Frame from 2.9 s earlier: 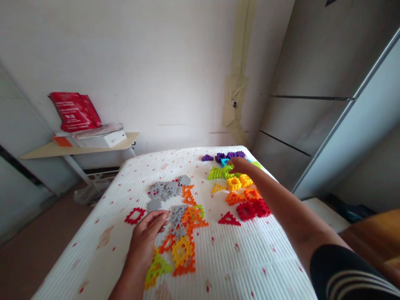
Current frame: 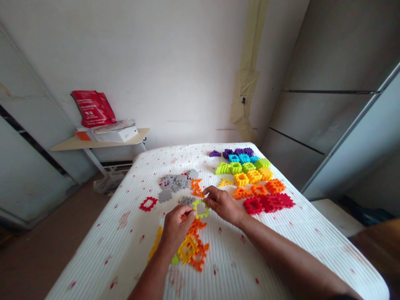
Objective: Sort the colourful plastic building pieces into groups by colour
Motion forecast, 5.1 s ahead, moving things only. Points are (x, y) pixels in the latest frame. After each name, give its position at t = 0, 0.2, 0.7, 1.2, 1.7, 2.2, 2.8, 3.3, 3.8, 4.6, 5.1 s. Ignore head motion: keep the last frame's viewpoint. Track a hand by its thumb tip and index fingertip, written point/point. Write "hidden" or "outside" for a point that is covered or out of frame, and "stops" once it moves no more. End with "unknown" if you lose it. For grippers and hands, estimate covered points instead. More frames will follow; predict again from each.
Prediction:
lime green square frame piece: (201, 208) (204, 209) (207, 218) (194, 204) (195, 205) (196, 207) (198, 205) (196, 206) (194, 207) (194, 212) (217, 182)
left hand: (193, 212)/(194, 216) (194, 212)/(194, 219) (198, 216)/(198, 220) (186, 208)/(185, 213) (188, 208)/(187, 214) (190, 209)/(188, 215) (193, 213)/(191, 217) (189, 211)/(188, 214) (186, 208)/(185, 210) (186, 209)/(185, 212) (187, 206)/(187, 205)
right hand: (206, 201)/(203, 198) (205, 201)/(208, 201) (201, 207)/(207, 205) (206, 199)/(207, 197) (196, 218)/(194, 198) (196, 218)/(194, 200) (197, 215)/(197, 197) (197, 218)/(197, 197) (197, 221)/(196, 198) (199, 221)/(195, 200) (221, 190)/(216, 174)

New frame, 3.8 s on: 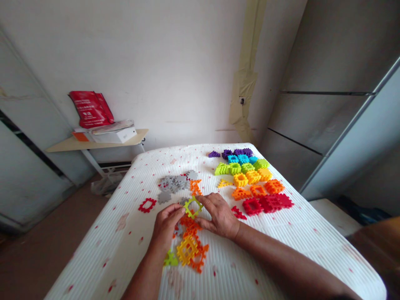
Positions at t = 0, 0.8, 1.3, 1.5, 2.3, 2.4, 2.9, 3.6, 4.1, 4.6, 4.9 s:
lime green square frame piece: (193, 208) (194, 213) (216, 183) (235, 162) (238, 166) (235, 167) hidden hidden hidden hidden hidden
lime green triangle piece: (171, 260) (171, 260) (171, 260) (171, 260) (171, 260) (171, 260) (171, 260) (169, 238) (170, 226) (164, 226) (166, 226)
yellow square frame piece: (187, 250) (187, 250) (187, 250) (187, 250) (187, 250) (187, 250) (187, 250) (189, 239) (185, 223) (181, 224) (181, 224)
left hand: (185, 209)/(184, 211) (186, 210)/(185, 213) (186, 207)/(187, 206) (183, 205)/(185, 205) (181, 205)/(182, 205) (179, 204)/(180, 204) (160, 243)/(160, 245) (160, 247)/(166, 240) (165, 232)/(170, 227) (164, 229)/(166, 223) (166, 229)/(166, 223)
right hand: (196, 222)/(195, 199) (198, 222)/(195, 200) (220, 191)/(216, 175) (239, 167)/(236, 157) (239, 169)/(235, 161) (239, 168)/(235, 160) (212, 232)/(209, 232) (203, 244)/(207, 247) (203, 226)/(206, 231) (198, 240)/(194, 232) (198, 241)/(199, 240)

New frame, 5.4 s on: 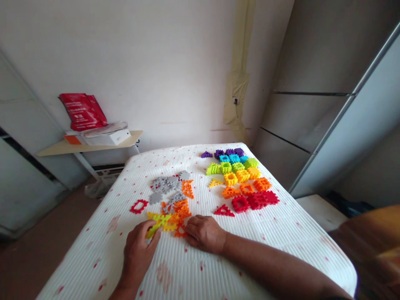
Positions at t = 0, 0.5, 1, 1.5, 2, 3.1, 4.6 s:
red square frame piece: (139, 206) (139, 206) (139, 206) (139, 206) (139, 206) (136, 205) (193, 217)
lime green triangle piece: (156, 227) (156, 225) (163, 226) (161, 229) (155, 240) (160, 234) (160, 234)
left hand: (158, 229)/(154, 225) (157, 228)/(153, 219) (156, 232)/(162, 224) (154, 236)/(161, 229) (156, 236)/(161, 235) (137, 210)/(134, 204) (188, 223)/(189, 215)
right hand: (186, 238)/(190, 236) (188, 238)/(189, 237) (188, 239)/(186, 234) (188, 237)/(183, 226) (189, 233)/(184, 221) (189, 234)/(188, 228) (196, 227)/(192, 212)

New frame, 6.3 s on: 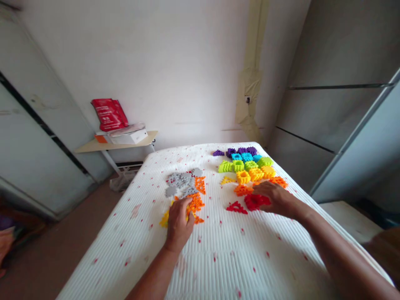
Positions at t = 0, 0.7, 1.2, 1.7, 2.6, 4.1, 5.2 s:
red triangle piece: hidden hidden (190, 175) (189, 175) (193, 175) (204, 211) (206, 225)
left hand: (187, 210)/(192, 201) (181, 181)/(183, 176) (190, 181)/(190, 178) (185, 176)/(187, 177) (187, 175)/(189, 178) (195, 210)/(194, 210) (204, 218)/(200, 227)

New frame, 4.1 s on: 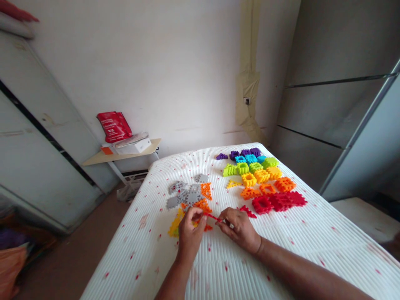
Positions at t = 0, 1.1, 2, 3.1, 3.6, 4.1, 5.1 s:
red triangle piece: (212, 217) (215, 233) (243, 210) hidden (244, 211) stops
red triangle piece: hidden hidden hidden hidden hidden (177, 187) (160, 193)
left hand: (203, 217)/(203, 217) (213, 224)/(209, 235) (206, 218)/(204, 228) (203, 217)/(203, 225) (171, 193)/(170, 187) (176, 189)/(176, 180) (161, 196)/(155, 190)
right hand: (220, 222)/(221, 223) (220, 230)/(213, 224) (248, 208)/(249, 212) (237, 214)/(239, 217) (213, 248)/(221, 250) stops

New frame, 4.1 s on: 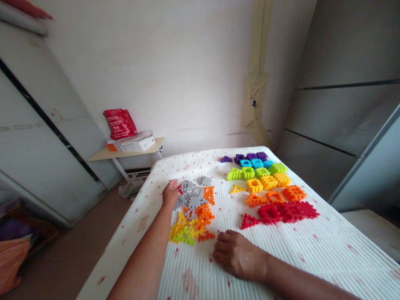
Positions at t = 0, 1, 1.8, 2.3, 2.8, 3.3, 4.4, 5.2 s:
red triangle piece: (179, 189) (161, 194) (215, 234) (218, 239) (249, 210) (250, 221) hidden (252, 219)
left hand: (179, 191)/(178, 181) (162, 198)/(156, 191) (212, 233)/(206, 217) (215, 239)/(210, 219) (196, 224)/(194, 217) (195, 223)/(194, 218) (193, 211)/(196, 202) (184, 202)/(185, 198)
right hand: (215, 261)/(223, 263) (214, 258)/(222, 260) (222, 239)/(216, 231) (223, 241)/(221, 236) (252, 210)/(252, 209) (254, 219)/(257, 222) (239, 231)/(242, 231) (226, 249)/(232, 252)

